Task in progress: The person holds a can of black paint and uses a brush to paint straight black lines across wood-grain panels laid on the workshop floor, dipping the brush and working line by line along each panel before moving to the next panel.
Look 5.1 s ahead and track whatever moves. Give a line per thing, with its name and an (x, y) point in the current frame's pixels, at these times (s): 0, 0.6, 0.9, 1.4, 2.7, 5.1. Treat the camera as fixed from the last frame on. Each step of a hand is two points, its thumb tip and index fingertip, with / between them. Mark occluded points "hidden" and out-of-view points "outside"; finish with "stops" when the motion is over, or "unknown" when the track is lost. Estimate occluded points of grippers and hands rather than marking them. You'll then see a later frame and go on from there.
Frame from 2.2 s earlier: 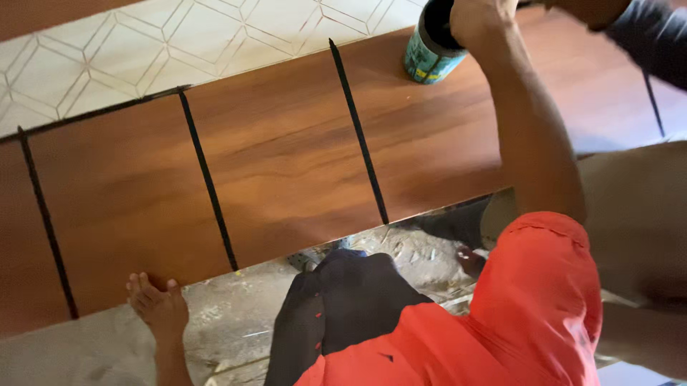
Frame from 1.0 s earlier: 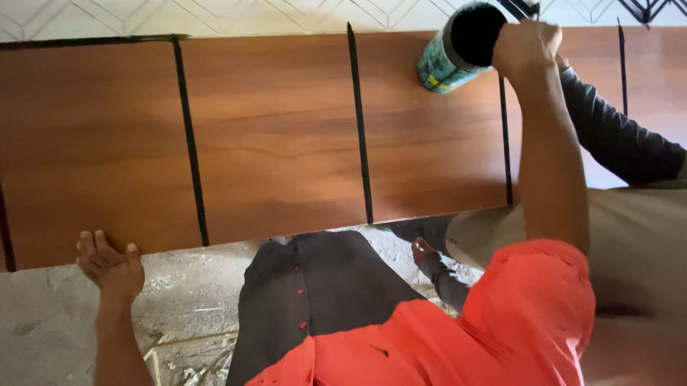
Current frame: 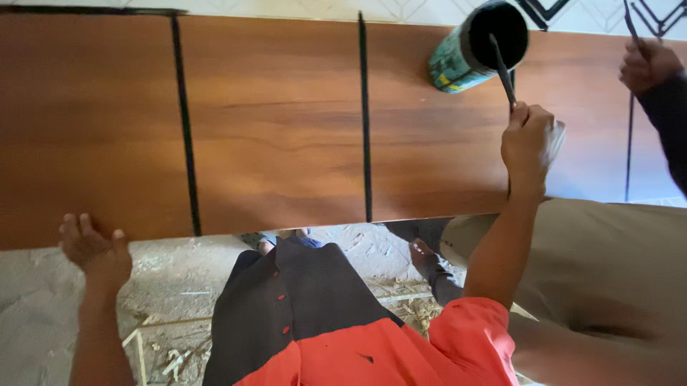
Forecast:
black paint-coated toothbrush: (502, 70) (488, 43) (186, 5) outside outside outside
left hand: (121, 227)/(81, 207) (147, 240)/(118, 223) (81, 274)/(81, 266) outside outside outside
right hand: (518, 101)/(516, 120) (488, 78)/(471, 92) (209, 71)/(210, 84) outside outside outside

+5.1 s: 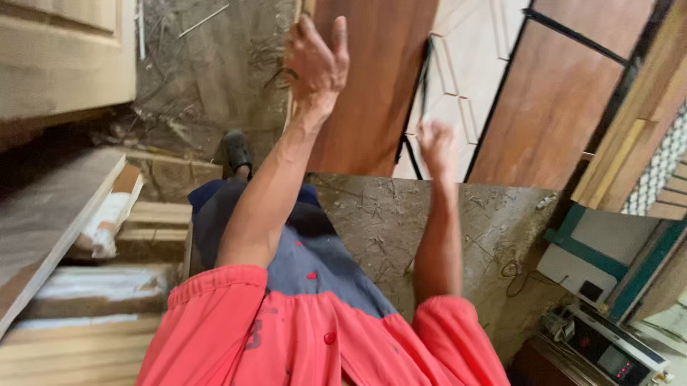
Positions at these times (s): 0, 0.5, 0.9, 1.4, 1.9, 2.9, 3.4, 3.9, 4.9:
black paint-coated toothbrush: (425, 80) (400, 191) (401, 170) (418, 108) (427, 98) outside outside outside outside
right hand: (414, 107)/(438, 106) (393, 230)/(392, 240) (394, 209)/(395, 220) (413, 143)/(416, 150) (422, 135)/(422, 147) outside outside outside outside

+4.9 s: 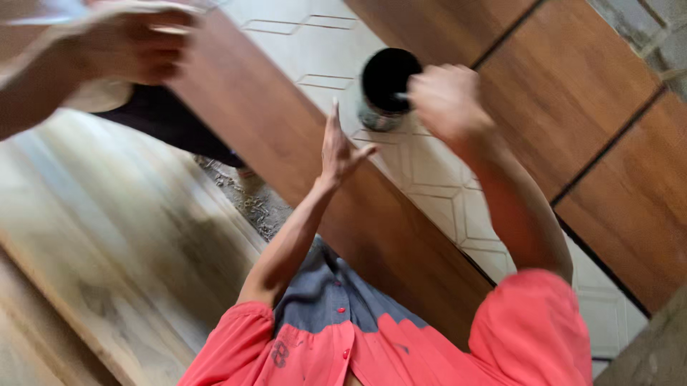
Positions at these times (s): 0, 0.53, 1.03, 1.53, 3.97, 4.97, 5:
black paint-coated toothbrush: (404, 96) (441, 108) (478, 208) (485, 259) (550, 339) (495, 202) (493, 196)
left hand: (376, 147)/(333, 104) (336, 194)/(319, 175) (331, 195)/(319, 181) (333, 193)/(313, 181) unknown
right hand: (425, 104)/(431, 109) (464, 138)/(464, 148) (492, 224)/(471, 228) (513, 290)/(514, 292) (579, 368)/(589, 371) unknown

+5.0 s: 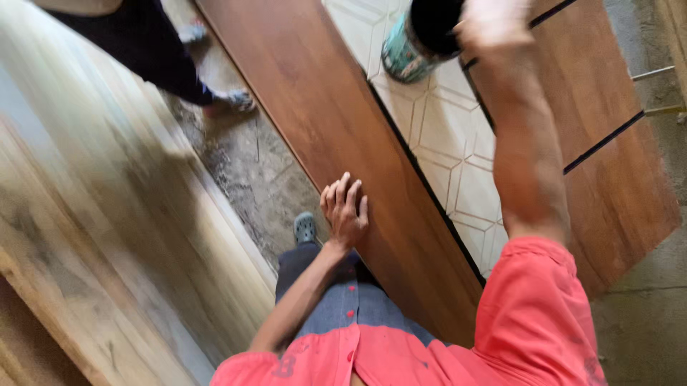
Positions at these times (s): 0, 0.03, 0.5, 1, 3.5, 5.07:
black paint-coated toothbrush: (477, 176) (477, 170) (470, 64) hidden (480, 350) (514, 361)
left hand: (365, 199)/(358, 183) (364, 199)/(357, 183) (362, 203)/(356, 188) (337, 200)/(332, 186) unknown

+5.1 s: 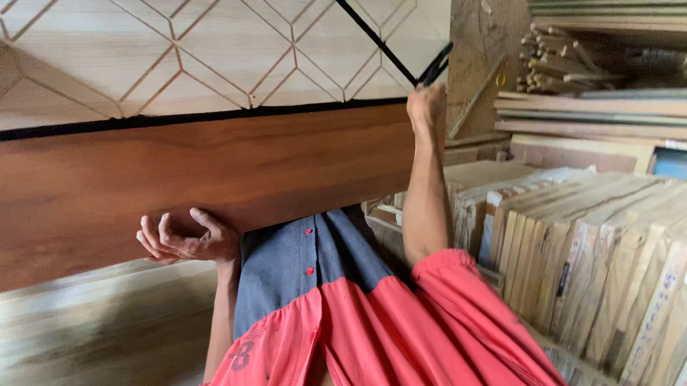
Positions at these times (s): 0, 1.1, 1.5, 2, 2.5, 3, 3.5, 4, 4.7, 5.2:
black paint-coated toothbrush: (435, 66) outside outside (231, 0) (349, 13) outside (364, 12) (369, 27) (372, 61) (382, 54)
left hand: (193, 208)/(167, 215) (205, 160)/(180, 164) (192, 179)/(170, 184) (136, 199)/(98, 225) (132, 206)/(110, 254) (138, 203)/(114, 243) (147, 195)/(124, 233) (151, 207)/(127, 231) (196, 184)/(172, 217) (194, 177)/(167, 213)
right hand: (423, 80)/(424, 94) outside outside (281, 5)/(261, 17) (385, 32)/(383, 36) (339, 13)/(348, 31) (398, 35)/(404, 36) (406, 42)/(404, 43) (376, 91)/(383, 108) (401, 90)/(407, 96)

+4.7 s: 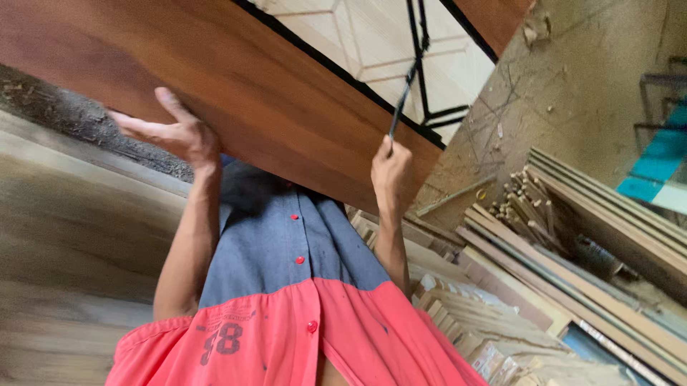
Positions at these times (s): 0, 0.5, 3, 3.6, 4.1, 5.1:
black paint-coated toothbrush: (404, 96) (414, 100) (416, 51) outside hidden hidden
left hand: (160, 91)/(106, 106) (161, 83)/(103, 98) (117, 87)/(92, 96) (154, 64)/(98, 83) (128, 24)/(43, 43) (100, 45)/(12, 61)
right hand: (392, 125)/(389, 144) (413, 141)/(413, 151) (448, 52)/(450, 46) outside outside outside

